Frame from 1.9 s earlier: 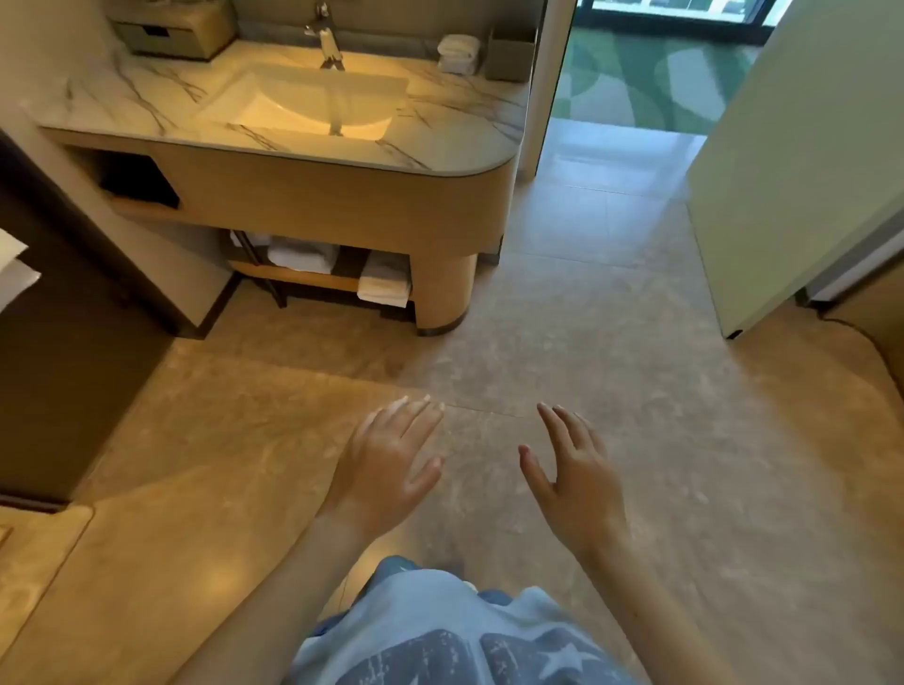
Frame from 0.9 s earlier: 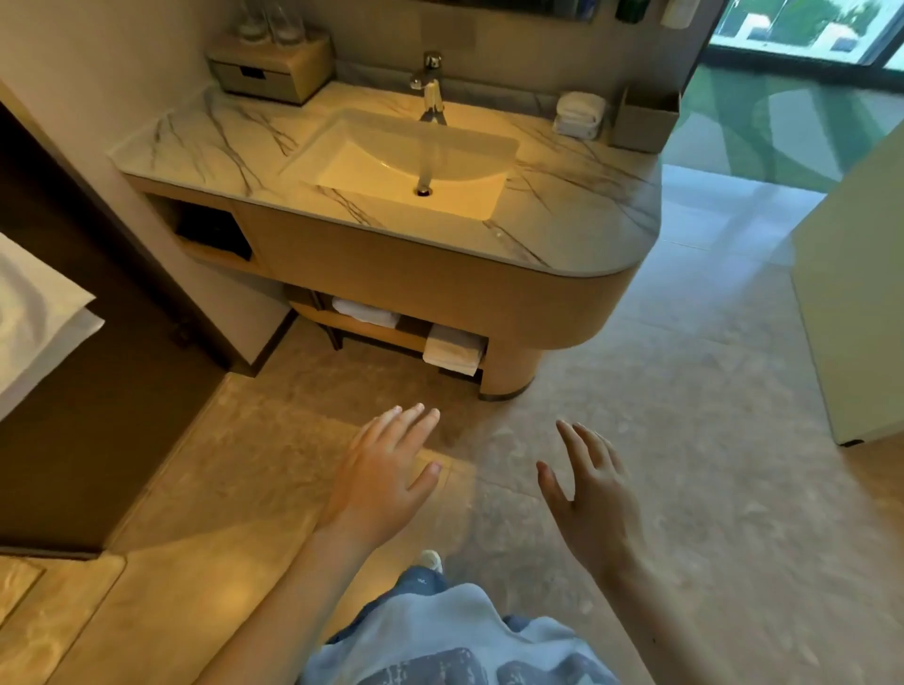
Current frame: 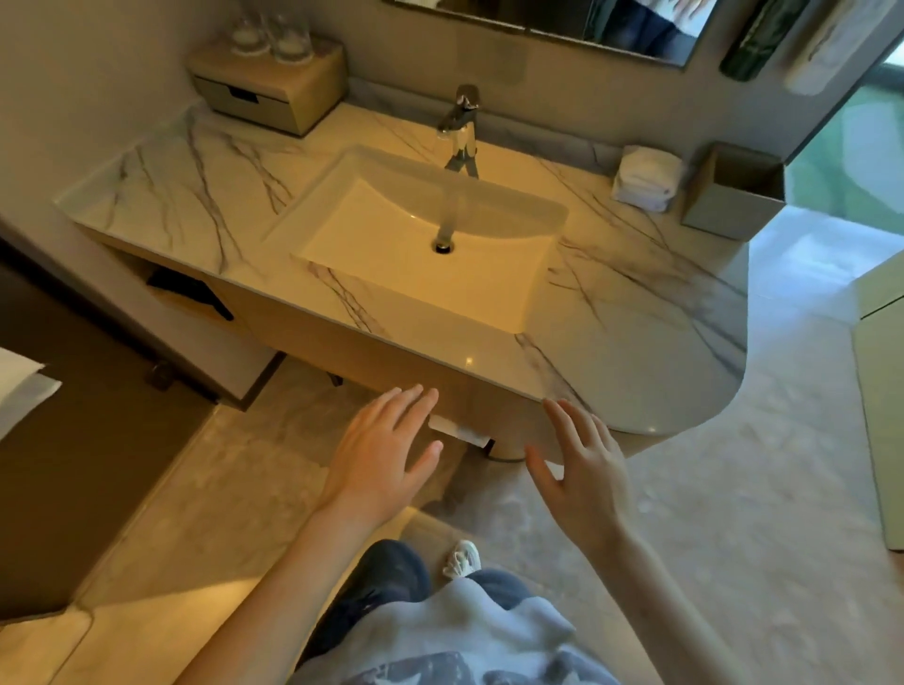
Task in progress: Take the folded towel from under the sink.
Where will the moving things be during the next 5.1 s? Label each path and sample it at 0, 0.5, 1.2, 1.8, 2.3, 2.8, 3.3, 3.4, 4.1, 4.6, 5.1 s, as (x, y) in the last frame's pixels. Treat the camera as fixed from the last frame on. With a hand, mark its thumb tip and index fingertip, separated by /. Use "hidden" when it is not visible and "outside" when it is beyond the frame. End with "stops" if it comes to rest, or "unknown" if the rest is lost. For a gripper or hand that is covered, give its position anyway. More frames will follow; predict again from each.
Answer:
white towel: (460, 429) (460, 429) (460, 429) (460, 429) (460, 429) (458, 414) (445, 440) (445, 441) (443, 457) (415, 495) (377, 468)
left hand: (435, 439)/(431, 393) (384, 395)/(396, 353) (373, 461)/(385, 429) (413, 457)/(417, 433) (433, 420)/(434, 400) (445, 415)/(445, 400) (433, 449)/(431, 427) (433, 450)/(434, 424) (429, 455)/(433, 431) (392, 495)/(404, 460) (349, 453)/(360, 378)
right hand: (532, 446)/(551, 404) (468, 414)/(500, 379) (411, 462)/(435, 438) (442, 473)/(458, 459) (462, 434)/(475, 420) (471, 426)/(479, 417) (464, 455)/(467, 445) (463, 454)/(471, 440) (454, 467)/(468, 448) (431, 513)/(452, 486) (425, 500)/(465, 443)

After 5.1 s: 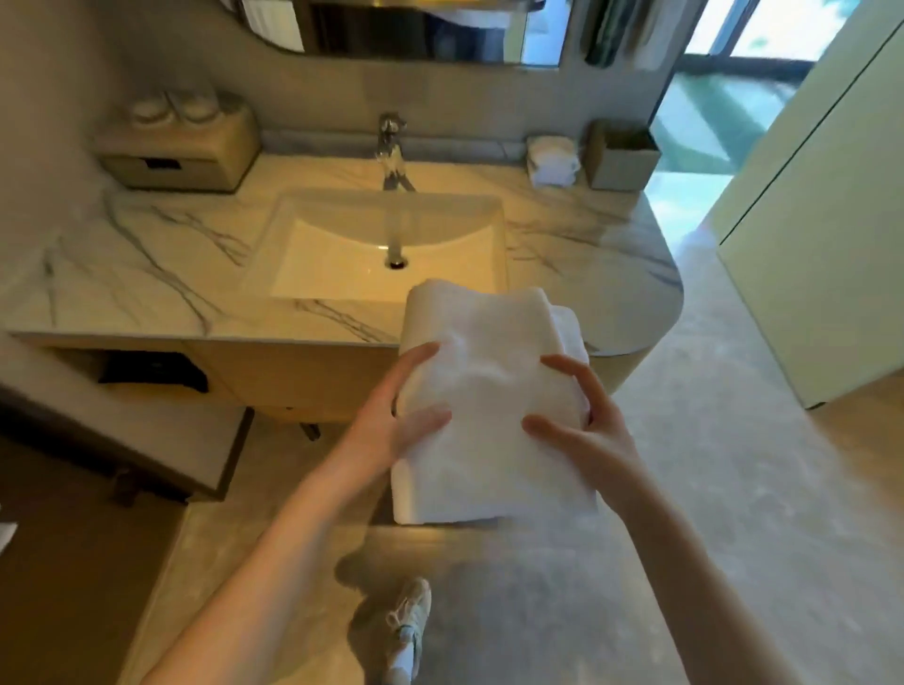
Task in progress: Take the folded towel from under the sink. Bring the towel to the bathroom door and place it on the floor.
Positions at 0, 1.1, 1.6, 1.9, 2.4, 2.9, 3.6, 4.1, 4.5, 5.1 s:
white towel: (489, 403) (569, 181) (677, 505) outside hidden hidden hidden hidden hidden hidden
left hand: (451, 407)/(436, 344) (498, 225)/(456, 169) (608, 571)/(520, 588) outside unknown
right hand: (526, 425)/(543, 365) (560, 198)/(556, 140) (588, 440)/(534, 383) outside unknown

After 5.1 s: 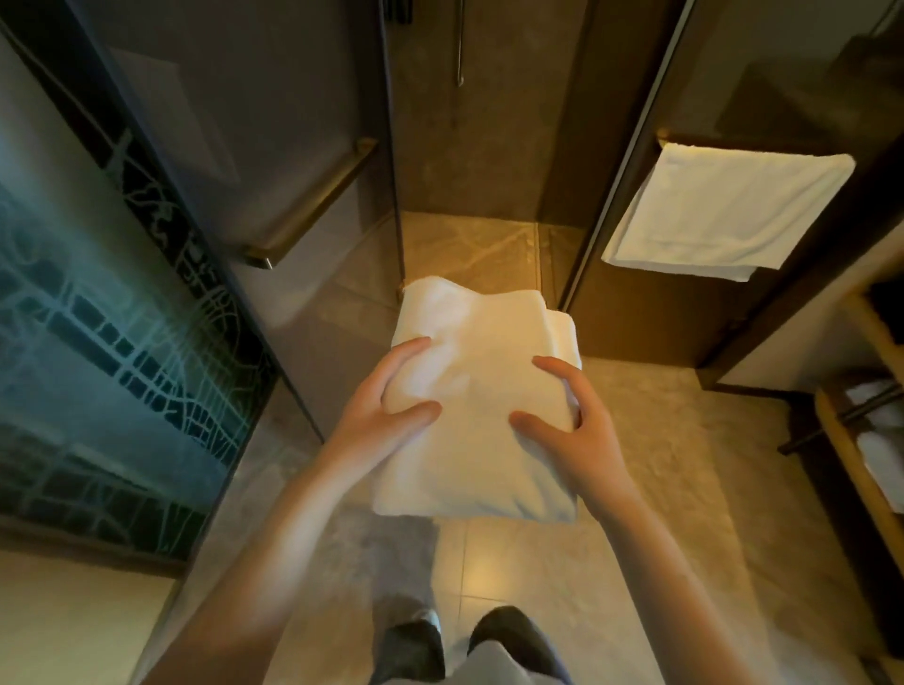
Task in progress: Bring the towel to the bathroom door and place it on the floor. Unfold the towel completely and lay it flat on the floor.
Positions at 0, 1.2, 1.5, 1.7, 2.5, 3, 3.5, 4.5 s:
white towel: (480, 400) (523, 288) (502, 343) (496, 373) (487, 406) (492, 407) (511, 406) (508, 405)
left hand: (439, 406)/(433, 336) (502, 298)/(497, 270) (486, 348)/(483, 326) (482, 376)/(479, 357) (488, 407)/(488, 393) (494, 408)/(493, 394) (513, 414)/(513, 398) (515, 420)/(520, 408)
right hand: (515, 412)/(539, 359) (538, 298)/(546, 274) (513, 350)/(519, 333) (505, 380)/(510, 364) (490, 403)/(494, 390) (496, 408)/(499, 394) (523, 405)/(527, 393) (524, 406)/(528, 399)

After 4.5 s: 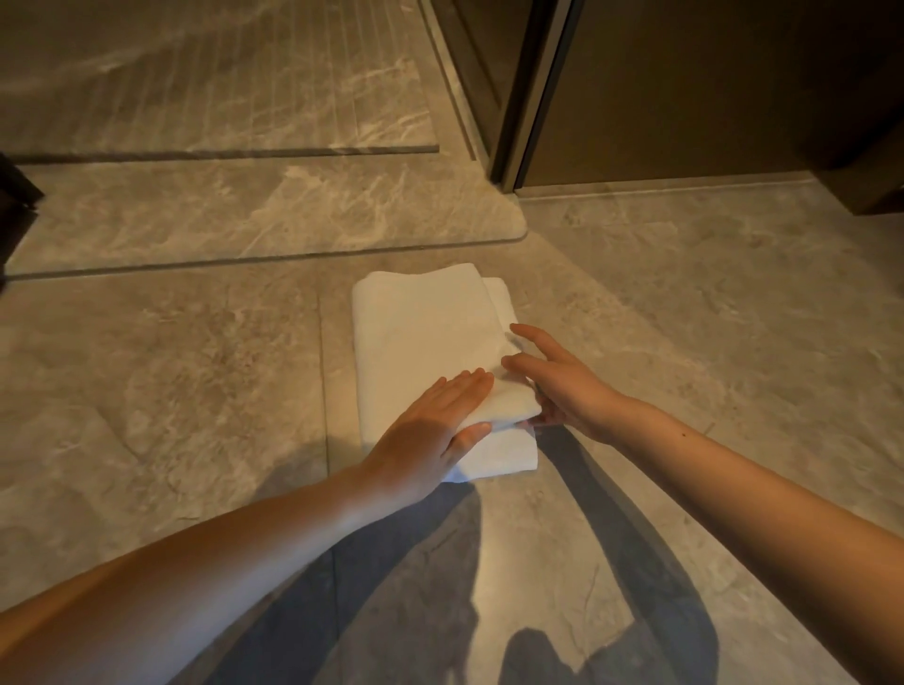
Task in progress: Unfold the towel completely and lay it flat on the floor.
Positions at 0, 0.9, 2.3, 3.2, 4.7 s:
white towel: (441, 370) (436, 381) (309, 393) (304, 398) (204, 447)
left hand: (485, 422)/(487, 370) (501, 334)/(492, 347) (154, 365)/(166, 311) (272, 430)/(272, 378) (139, 496)/(128, 441)
right hand: (502, 359)/(504, 329) (498, 419)/(465, 374) (199, 442)/(138, 404) (338, 395)/(330, 352) (241, 428)/(245, 364)

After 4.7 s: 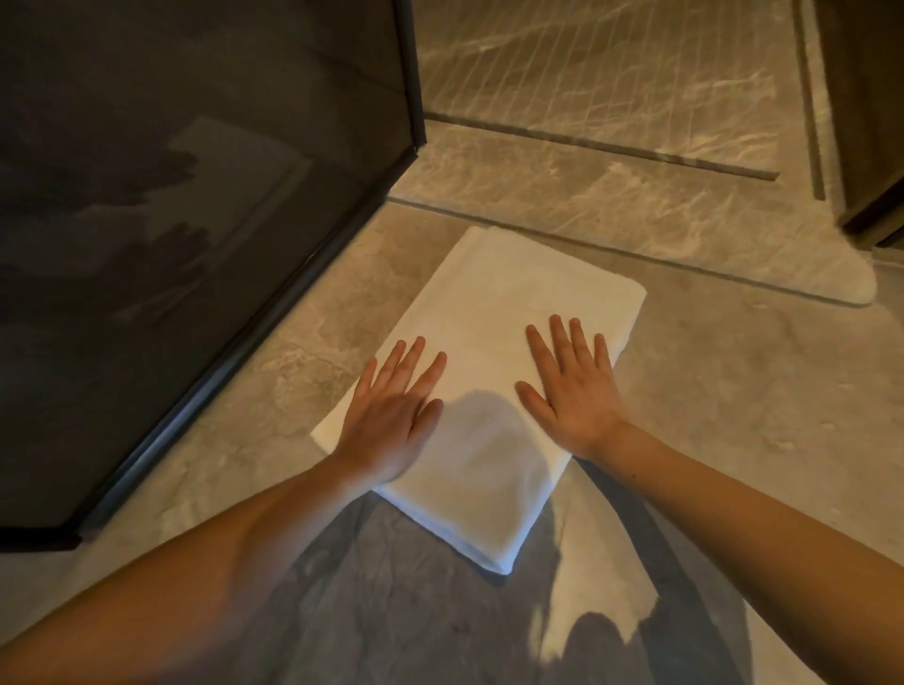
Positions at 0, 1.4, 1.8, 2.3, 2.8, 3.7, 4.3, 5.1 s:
white towel: (487, 381) (457, 386) (456, 391) (452, 398) (458, 413) (575, 429) (578, 426) (575, 419)
left hand: (438, 396)/(439, 351) (305, 447)/(313, 406) (299, 462)/(322, 436) (328, 459)/(367, 411) (376, 470)/(427, 426) (711, 514)/(777, 474) (732, 550)/(794, 527) (673, 467)/(696, 426)
right hand: (522, 380)/(536, 327) (491, 381)/(502, 327) (493, 385)/(503, 329) (453, 342)/(446, 296) (451, 354)/(440, 315) (782, 421)/(771, 328) (805, 469)/(800, 389) (724, 455)/(744, 410)

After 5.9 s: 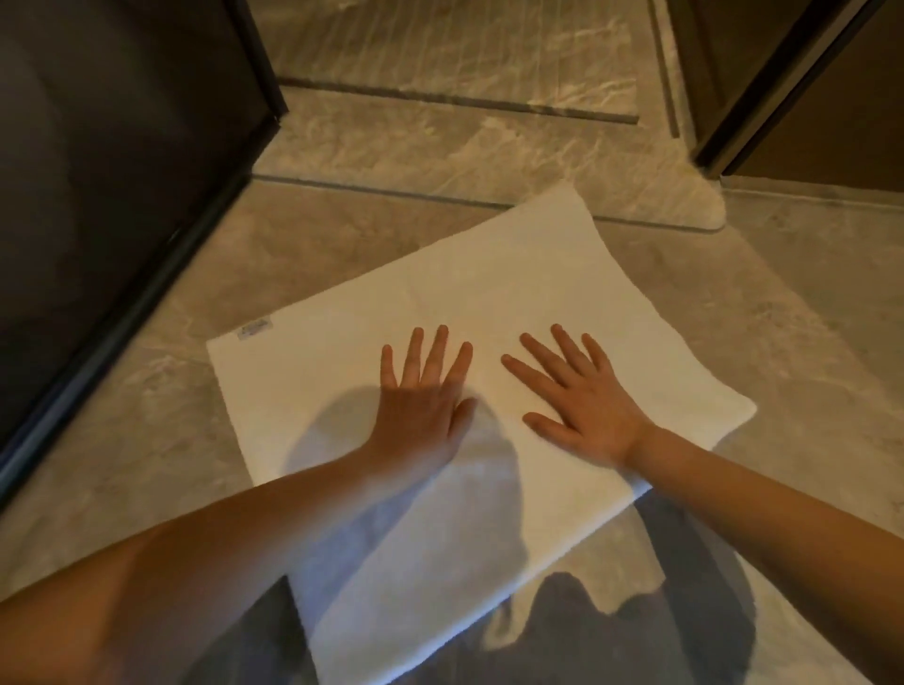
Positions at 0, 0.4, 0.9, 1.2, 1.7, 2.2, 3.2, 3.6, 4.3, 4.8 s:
white towel: (466, 421) (485, 451) (418, 412) (381, 396) (373, 389) (360, 387) (349, 389) (344, 395) (349, 401) (344, 403)
left hand: (471, 398)/(462, 346) (464, 388)/(482, 342) (368, 375)/(373, 330) (321, 364)/(326, 320) (311, 345)/(319, 300) (227, 334)/(217, 288) (227, 344)/(227, 302) (217, 369)/(238, 320) (305, 376)/(352, 320) (308, 394)/(356, 335)
right hand: (525, 413)/(511, 358) (494, 394)/(499, 341) (411, 387)/(404, 335) (368, 374)/(357, 324) (358, 352)/(345, 303) (360, 352)/(348, 306) (361, 352)/(347, 307) (360, 352)/(348, 305) (273, 305)/(276, 297) (353, 286)/(308, 292)

